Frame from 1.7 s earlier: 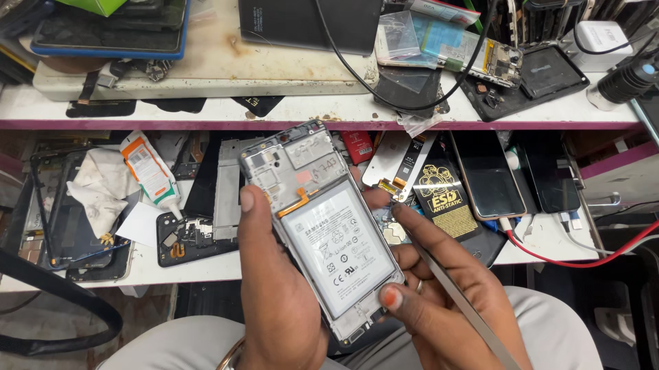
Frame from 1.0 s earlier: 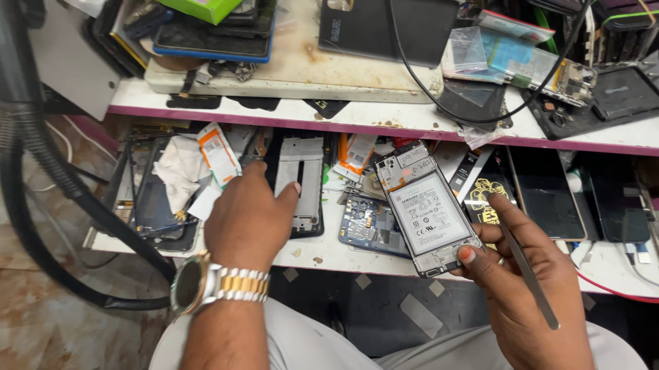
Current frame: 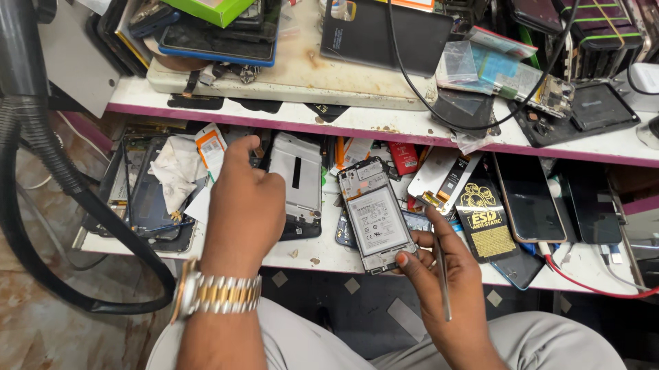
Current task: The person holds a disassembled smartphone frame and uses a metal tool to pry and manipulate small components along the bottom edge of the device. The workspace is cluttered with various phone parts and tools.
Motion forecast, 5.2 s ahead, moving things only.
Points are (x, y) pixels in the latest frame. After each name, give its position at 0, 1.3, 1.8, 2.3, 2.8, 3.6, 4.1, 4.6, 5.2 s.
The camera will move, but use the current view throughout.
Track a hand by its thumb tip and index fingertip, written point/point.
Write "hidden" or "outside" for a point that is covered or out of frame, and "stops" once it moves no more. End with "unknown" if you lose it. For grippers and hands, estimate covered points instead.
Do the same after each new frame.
phone chassis with white battery: (376, 216) (388, 223) (374, 193) stops
bare silver phone midframe: (295, 183) (345, 160) (253, 103) (393, 182) (409, 186) (483, 261) (485, 258) (496, 263) (485, 286)
metal tweezers: (443, 277) hidden (552, 266) (578, 280) (578, 278) (582, 251) (585, 238) (604, 274) (610, 286)
small thin black wire: hidden hidden hidden hidden hidden hidden (573, 231) (572, 263) hidden
left hand: (270, 177)/(253, 142) (327, 193)/(321, 139) (247, 158)/(200, 100) (361, 226)/(347, 163) (369, 228)/(362, 165) (498, 279)/(485, 264) (503, 278)/(494, 264) (514, 289)/(510, 277) (515, 335)/(521, 326)
right hand: (402, 256)/(425, 208) (403, 253)/(414, 198) (504, 252)/(544, 226) (559, 262)/(544, 255) (569, 254)/(551, 232) (602, 249)/(600, 235) (581, 242)/(572, 250) (576, 267)/(582, 261) (565, 274)/(597, 258)

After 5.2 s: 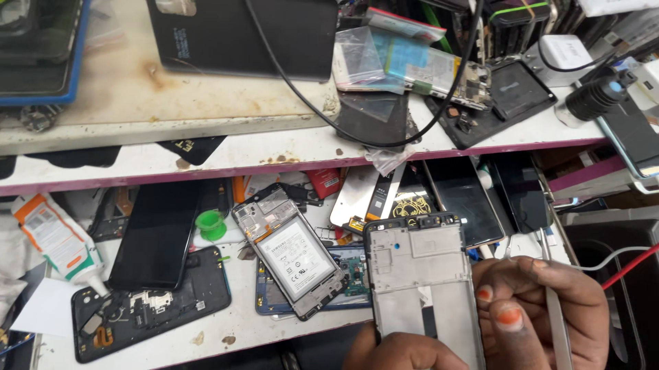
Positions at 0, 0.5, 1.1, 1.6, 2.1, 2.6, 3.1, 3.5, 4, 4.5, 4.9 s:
bare silver phone midframe: (424, 303) (375, 276) (299, 236) (335, 262) (341, 263) (301, 266) (264, 260) (276, 266) (288, 267) (281, 269) (299, 245)
metal tweezers: (554, 308) (550, 315) (524, 352) (517, 368) outside (482, 323) (501, 313) (484, 346) (494, 341) (503, 316) (497, 320)
small thin black wire: hidden hidden (436, 327) (407, 319) (406, 331) (376, 330) (338, 330) (352, 336) (365, 340) (429, 316) (430, 325)
left hand: (463, 368)/(467, 353) (372, 331)/(378, 309) (327, 358)/(356, 324) outside/(383, 347) (383, 362)/(387, 352) (352, 340)/(354, 338) (356, 350)/(332, 333) (365, 354)/(340, 332) (368, 355)/(349, 334) outside/(336, 306) outside/(356, 307)
right hand: (507, 298)/(535, 273) (502, 288)/(513, 268) (453, 343)/(436, 311) (433, 348)/(417, 314) (438, 327)/(422, 291) (532, 345)/(489, 287) (506, 297)/(477, 289) (461, 335)/(488, 321) (474, 326)/(497, 325) (490, 313)/(499, 260) (476, 318)/(495, 253)

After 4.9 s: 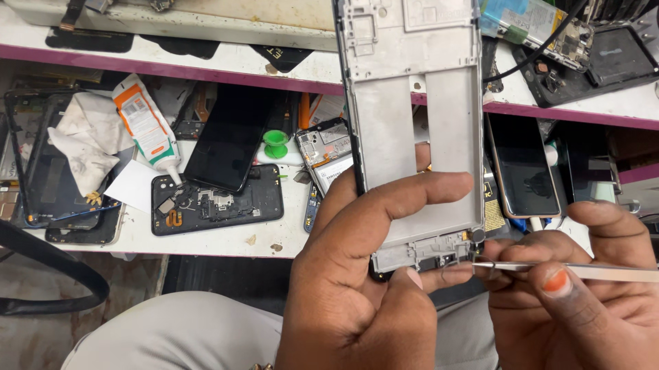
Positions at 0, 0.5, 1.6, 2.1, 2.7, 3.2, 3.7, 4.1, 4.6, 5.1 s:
bare silver phone midframe: (418, 123) (431, 129) (440, 140) (441, 141) (445, 141) (449, 144) (451, 143) (449, 142) (455, 144) (456, 144)
left hand: (398, 285)/(468, 188) (423, 290)/(467, 189) (428, 281)/(479, 203) (437, 283)/(483, 206) (466, 286)/(494, 222) (454, 283)/(491, 227) (451, 285)/(490, 232) (459, 285)/(495, 233) (457, 285)/(498, 232) (452, 281)/(492, 233)
right hand: (551, 262)/(581, 208) (545, 260)/(572, 205) (547, 261)/(573, 213) (545, 262)/(573, 216) (550, 266)/(583, 222) (552, 264)/(581, 217) (554, 264)/(583, 220) stops

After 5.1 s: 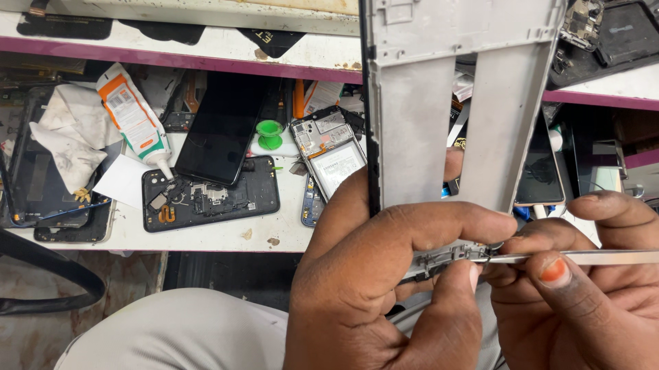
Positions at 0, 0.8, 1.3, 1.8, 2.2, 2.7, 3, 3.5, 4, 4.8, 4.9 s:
bare silver phone midframe: (458, 123) (458, 123) (460, 122) (461, 122) (467, 124) (461, 121) (464, 120) (462, 122) (469, 125) (469, 129) (471, 129)
small thin black wire: (487, 258) (487, 262) (491, 263) (498, 268) (494, 269) (508, 275) (503, 274) (494, 269) (493, 268) (487, 270) (486, 270)
left hand: (454, 274)/(498, 222) (451, 265)/(495, 225) (457, 275)/(502, 226) (458, 284)/(506, 227) (458, 283)/(506, 224) (469, 275)/(508, 224) (479, 272)/(506, 224) (456, 279)/(501, 222) (458, 283)/(507, 227) (451, 264)/(507, 231) (448, 257)/(503, 234)
right hand: (556, 254)/(584, 207) (556, 261)/(587, 211) (562, 258)/(591, 206) (565, 258)/(591, 213) (560, 260)/(583, 211) (569, 263)/(588, 222) (564, 265)/(591, 221) (560, 262)/(588, 215) (556, 262)/(581, 213) (551, 266)/(579, 219) (552, 266)/(577, 218)

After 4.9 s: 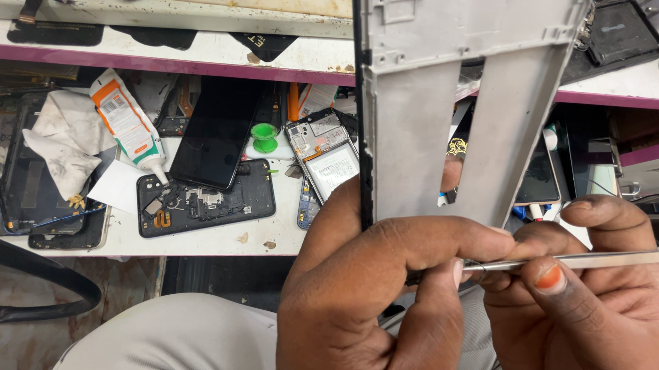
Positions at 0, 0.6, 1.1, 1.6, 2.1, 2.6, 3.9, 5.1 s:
bare silver phone midframe: (461, 127) (463, 134) (460, 135) (426, 133) (396, 124) (407, 126) (423, 125) (421, 125)
left hand: (442, 256)/(495, 232) (440, 265)/(484, 233) (429, 258)/(475, 231) (419, 267)/(451, 221) (407, 263)/(450, 209) (413, 261)/(460, 210) (411, 258)/(469, 212) (421, 266)/(469, 204)
right hand: (546, 262)/(571, 214) (542, 270)/(580, 224) (537, 266)/(580, 223) (564, 275)/(598, 237) (571, 271)/(608, 233) (549, 265)/(599, 228) (549, 261)/(588, 224) (549, 262)/(589, 221)

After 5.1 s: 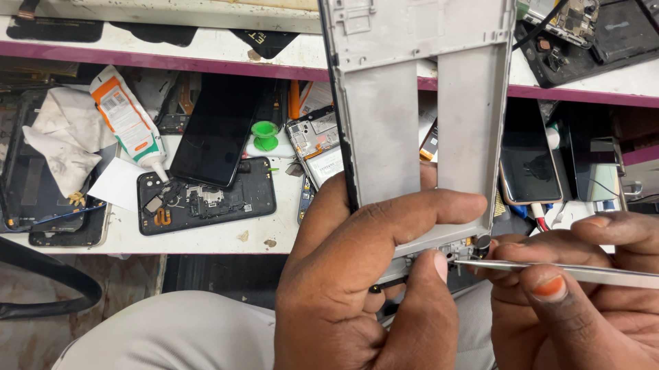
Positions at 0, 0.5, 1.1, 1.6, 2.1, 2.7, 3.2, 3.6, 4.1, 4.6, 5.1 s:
bare silver phone midframe: (425, 127) (429, 128) (430, 128) (430, 128) (429, 128) (442, 131) (455, 133) (450, 133) (450, 135) (452, 136) (455, 137)
left hand: (424, 267)/(472, 206) (428, 267)/(470, 208) (428, 267)/(470, 214) (429, 270)/(472, 218) (409, 263)/(468, 209) (413, 276)/(479, 214) (421, 273)/(489, 211) (422, 272)/(484, 211) (416, 281)/(483, 210) (424, 303)/(485, 207) (434, 278)/(481, 190)
right hand: (552, 264)/(593, 223) (548, 266)/(580, 239) (546, 269)/(578, 236) (543, 263)/(568, 243) (558, 262)/(595, 235) (547, 263)/(590, 242) (543, 266)/(582, 238) (544, 269)/(581, 244) (540, 271)/(581, 237) (550, 267)/(584, 235) (554, 265)/(584, 237)

